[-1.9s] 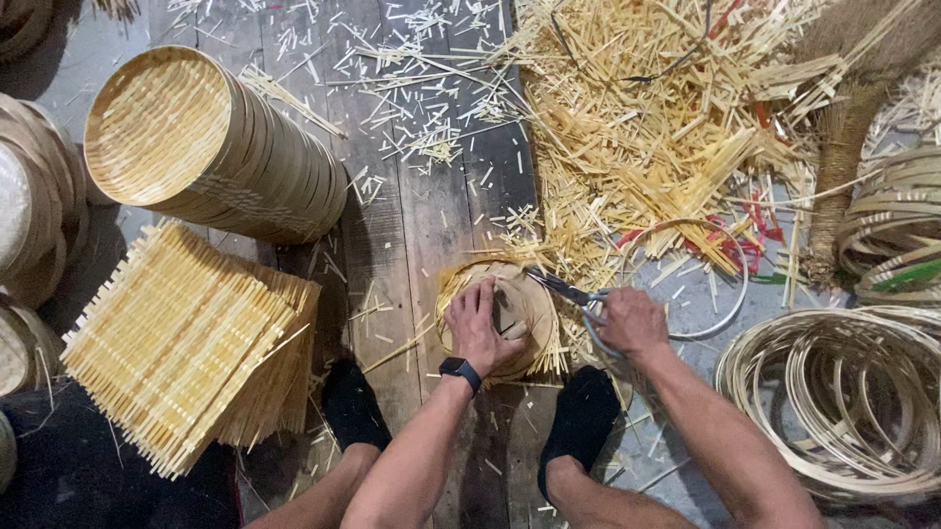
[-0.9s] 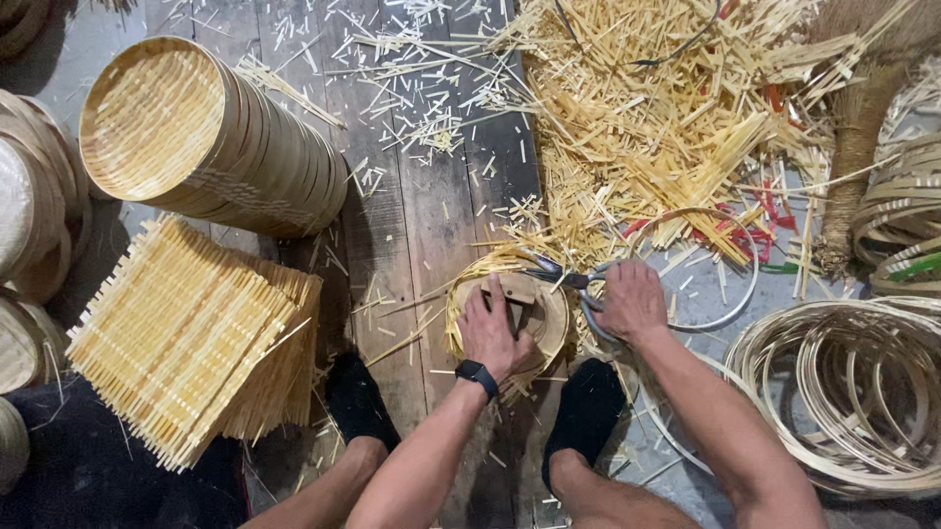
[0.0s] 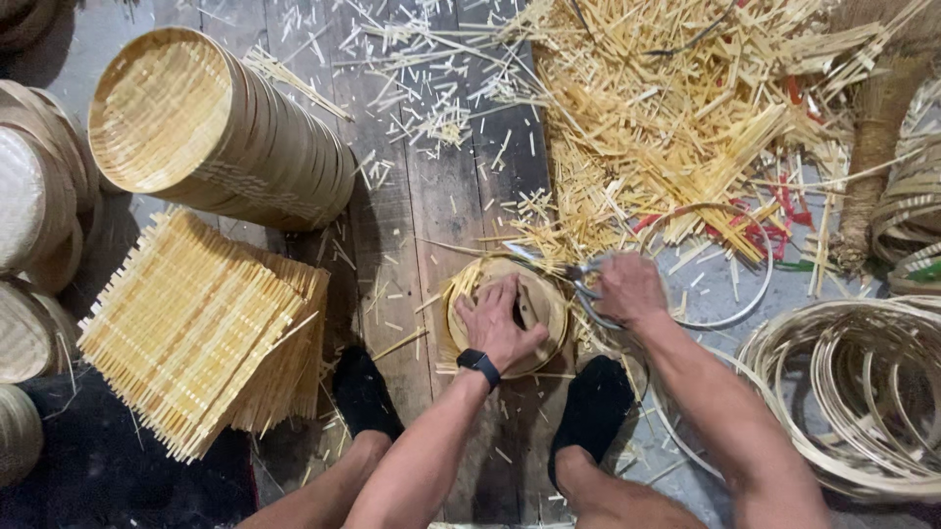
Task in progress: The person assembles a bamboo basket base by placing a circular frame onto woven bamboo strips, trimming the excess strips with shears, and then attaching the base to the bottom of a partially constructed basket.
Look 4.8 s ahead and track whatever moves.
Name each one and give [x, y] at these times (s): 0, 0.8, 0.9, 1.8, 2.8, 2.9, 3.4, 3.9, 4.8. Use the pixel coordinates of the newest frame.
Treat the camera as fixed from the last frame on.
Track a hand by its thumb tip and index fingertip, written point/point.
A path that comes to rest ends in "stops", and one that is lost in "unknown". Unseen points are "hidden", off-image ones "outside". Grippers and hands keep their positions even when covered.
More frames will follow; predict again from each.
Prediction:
large metal shears: [576, 275] [581, 281] [592, 285] [590, 280] [576, 278] [578, 278] [622, 244] [631, 252] [631, 252]
left hand: [541, 329]/[511, 270] [529, 354]/[543, 313] [539, 326]/[514, 302] [524, 361]/[531, 283] [532, 349]/[521, 283] [527, 353]/[524, 287] [518, 303]/[505, 279] [504, 264]/[499, 264] [466, 322]/[468, 321]
right hand: [590, 287]/[616, 283] [599, 287]/[615, 278] [607, 291]/[621, 282] [595, 296]/[621, 282] [604, 290]/[617, 280] [603, 294]/[619, 282] [631, 290]/[649, 272] [560, 303]/[569, 304] [576, 319]/[576, 327]

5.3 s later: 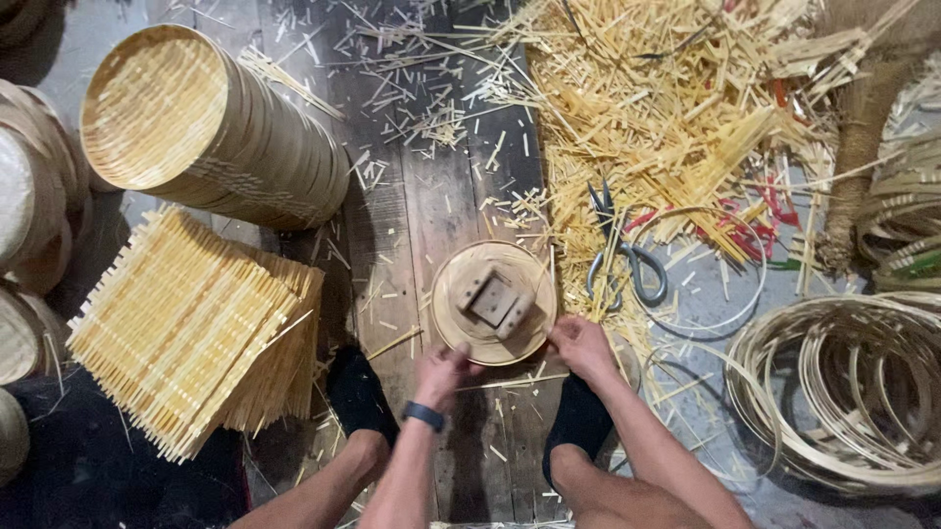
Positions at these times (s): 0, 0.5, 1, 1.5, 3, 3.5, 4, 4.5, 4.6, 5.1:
round wooden mold with handle: [494, 303] [538, 296] [569, 325] [463, 342] [404, 354] [413, 369] stops
round woven bamboo tray: [494, 304] [522, 277] [460, 295] [432, 240] [152, 90] stops
woven bamboo mat: [181, 331] [181, 331] [181, 331] [181, 331] [168, 325] [164, 320] [171, 326] [163, 315] [131, 296] [404, 286]
left hand: [465, 342]/[463, 343] [499, 296]/[498, 273] [434, 274]/[421, 272] [440, 306]/[445, 287] [259, 371]/[219, 335] [246, 376]/[203, 341] [239, 379]/[189, 329] [197, 364]/[198, 344] [140, 355]/[150, 344] [389, 370]/[396, 345]
right hand: [541, 328]/[554, 326] [532, 314]/[542, 292] [665, 327]/[623, 301] [570, 332]/[554, 314] [557, 316]/[552, 314] [570, 318]/[561, 327] [561, 320]/[555, 318] [564, 320]/[558, 319] [565, 322]/[558, 320] [578, 310]/[564, 303]

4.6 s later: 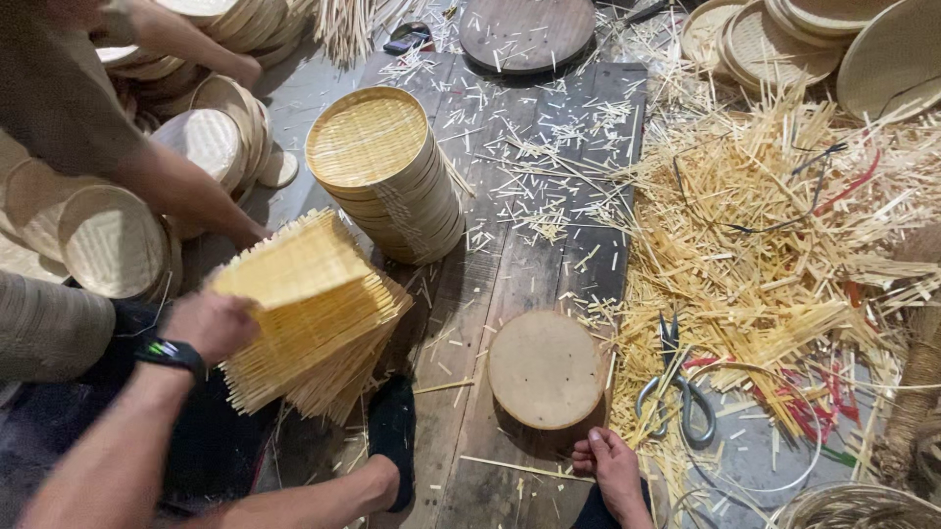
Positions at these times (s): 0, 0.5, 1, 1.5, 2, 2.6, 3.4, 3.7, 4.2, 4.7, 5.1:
woven bamboo mat: [290, 267] [527, 324] [552, 375] [559, 370] stops
thin bamboo hoop: [750, 429] [750, 429] [750, 429] [750, 429] [830, 411] outside [627, 410] [631, 502] [601, 461] [578, 392] [581, 373]
left hand: [250, 318]/[258, 313] [464, 398]/[478, 378] [494, 374]/[468, 351] [500, 363]/[476, 347] [461, 356]/[437, 339] [494, 347]/[478, 323] [570, 333]/[584, 323] [575, 354]/[585, 376] [542, 324]/[545, 369] [530, 305]/[527, 329] [515, 301]/[511, 323]
right hand: [594, 432]/[586, 430] [616, 420]/[603, 410] [603, 398]/[607, 391] [671, 405]/[680, 402] [740, 488]/[746, 485] outside/[937, 428] [703, 375]/[725, 339] [588, 387]/[603, 380] [596, 362]/[608, 354] [681, 348]/[669, 385] [686, 347]/[680, 387]

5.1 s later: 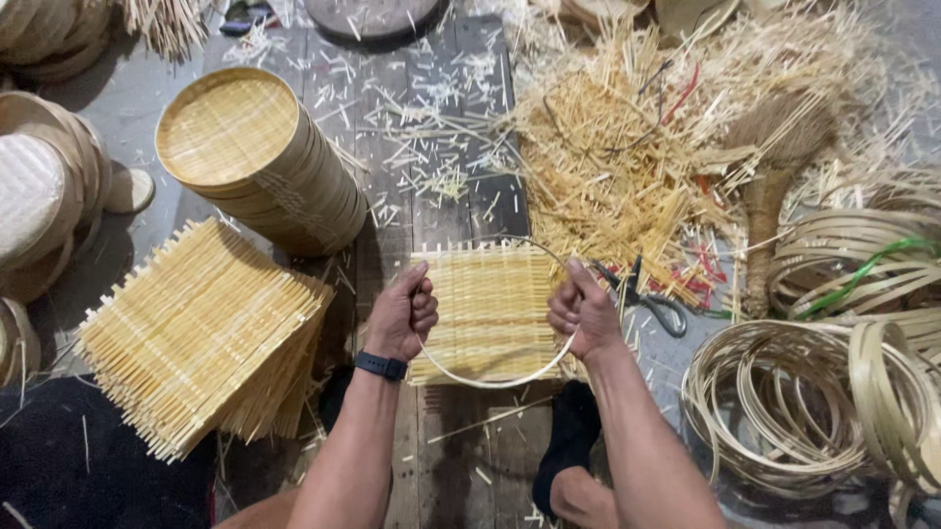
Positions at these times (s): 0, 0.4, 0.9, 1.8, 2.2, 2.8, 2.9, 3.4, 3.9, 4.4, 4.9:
large metal shears: [635, 297] [635, 297] [635, 297] [635, 297] [635, 297] [635, 297] [635, 297] [635, 297] [635, 297] [613, 296] [614, 300]
round wooden mold with handle: hidden hidden hidden hidden hidden hidden hidden hidden [493, 293] [473, 322] [488, 298]
woven bamboo mat: [484, 313] [484, 313] [484, 313] [484, 313] [484, 313] [491, 288] [492, 283] [476, 301] [498, 268] [484, 316] [495, 289]
thin bamboo hoop: [496, 312] [487, 305] [479, 310] [479, 312] [474, 317] [487, 308] [488, 306] [477, 323] [495, 277] [470, 327] [483, 305]
left hand: [418, 263]/[421, 285] [420, 285]/[414, 285] [423, 307]/[417, 300] [422, 313]/[417, 308] [418, 312]/[412, 308] [470, 253]/[468, 255] [471, 248]/[470, 251] [463, 255]/[455, 272] [486, 275]/[477, 248] [481, 368]/[451, 321] [508, 332]/[472, 265]
right hand: [574, 261]/[577, 296] [541, 294]/[545, 288] [531, 297]/[535, 292] [530, 304]/[536, 298] [520, 302]/[528, 294] [452, 365]/[454, 315] [455, 357]/[458, 309] [487, 251]/[494, 283] [635, 262]/[654, 283] [591, 325]/[640, 297] [597, 325]/[613, 327]

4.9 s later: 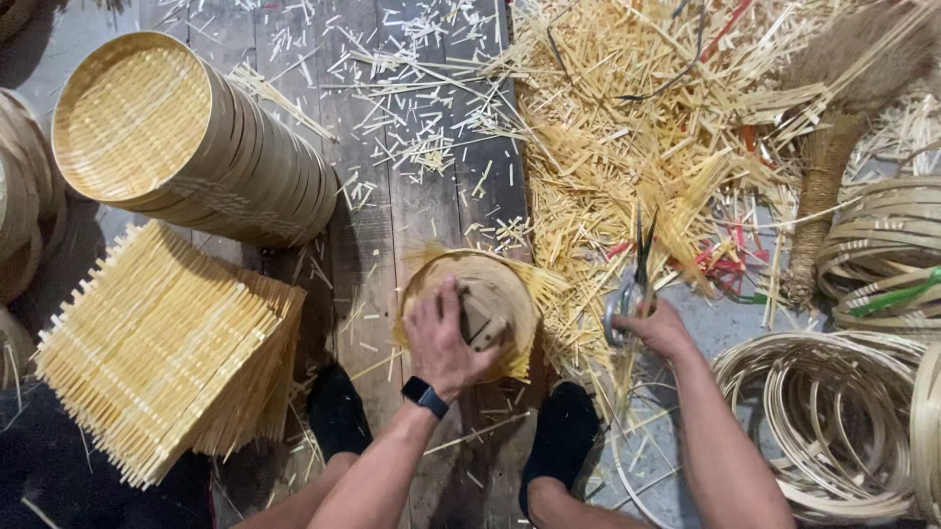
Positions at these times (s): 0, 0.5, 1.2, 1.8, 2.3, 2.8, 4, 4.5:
large metal shears: [638, 288] [555, 308] [568, 305] [550, 299] [562, 299] [549, 295] [554, 300] [544, 297]
round wooden mold with handle: [473, 312] [479, 325] [484, 326] [481, 326] [480, 331] stops
woven bamboo mat: [473, 314] [484, 326] [485, 332] stops
thin bamboo hoop: [470, 314] [479, 326] [484, 329] [481, 329] [480, 332] stops
left hand: [499, 346]/[451, 276] [514, 338]/[463, 283] [499, 364]/[499, 295] [515, 340]/[478, 291] [504, 361]/[498, 298] [490, 378]/[508, 320] [491, 374]/[488, 291] [515, 356]/[486, 303]
right hand: [614, 319]/[636, 317] [565, 328]/[591, 297] [568, 316]/[597, 307] [571, 310]/[588, 304] [571, 311]/[594, 302] [563, 309]/[584, 299] [565, 311]/[589, 302] [559, 311]/[580, 298]

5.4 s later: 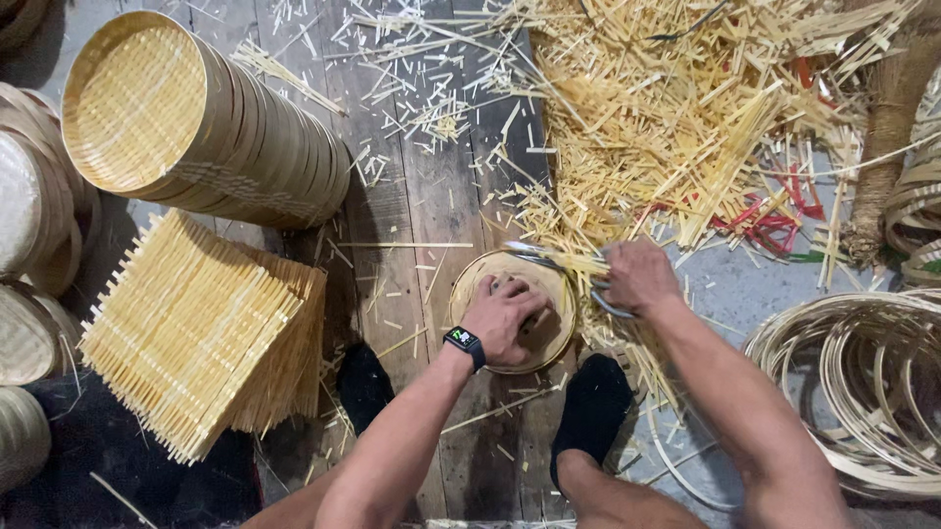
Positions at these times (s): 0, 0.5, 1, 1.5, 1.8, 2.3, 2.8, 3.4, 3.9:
large metal shears: [579, 266] [574, 271] [695, 303] [680, 164] [630, 224] [645, 238] stops
round wooden mold with handle: [513, 309] [510, 314] [501, 293] [508, 300] [508, 302] [521, 315] [522, 310] [518, 297] [502, 310]
woven bamboo mat: [513, 312] [510, 317] [501, 296] [508, 303] [508, 305] [521, 316] [522, 313] [518, 300] [502, 313]
thin bamboo hoop: [513, 312] [510, 316] [501, 294] [508, 301] [508, 304] [521, 315] [522, 312] [518, 298] [502, 311]
left hand: [522, 352]/[545, 296] [528, 349]/[543, 331] [533, 304]/[493, 260] [538, 313]/[504, 258] [481, 244]/[471, 241] [522, 251]/[513, 253] [462, 277]/[455, 289] [479, 330]/[486, 327] [470, 321]/[465, 310]
right hand: [610, 277]/[620, 265] [603, 279]/[618, 268] [677, 318]/[700, 316] [683, 180]/[705, 183] [621, 269]/[631, 250] [566, 280]/[573, 279] [576, 309]/[581, 308] [567, 319]/[568, 328] [552, 314]/[569, 291]

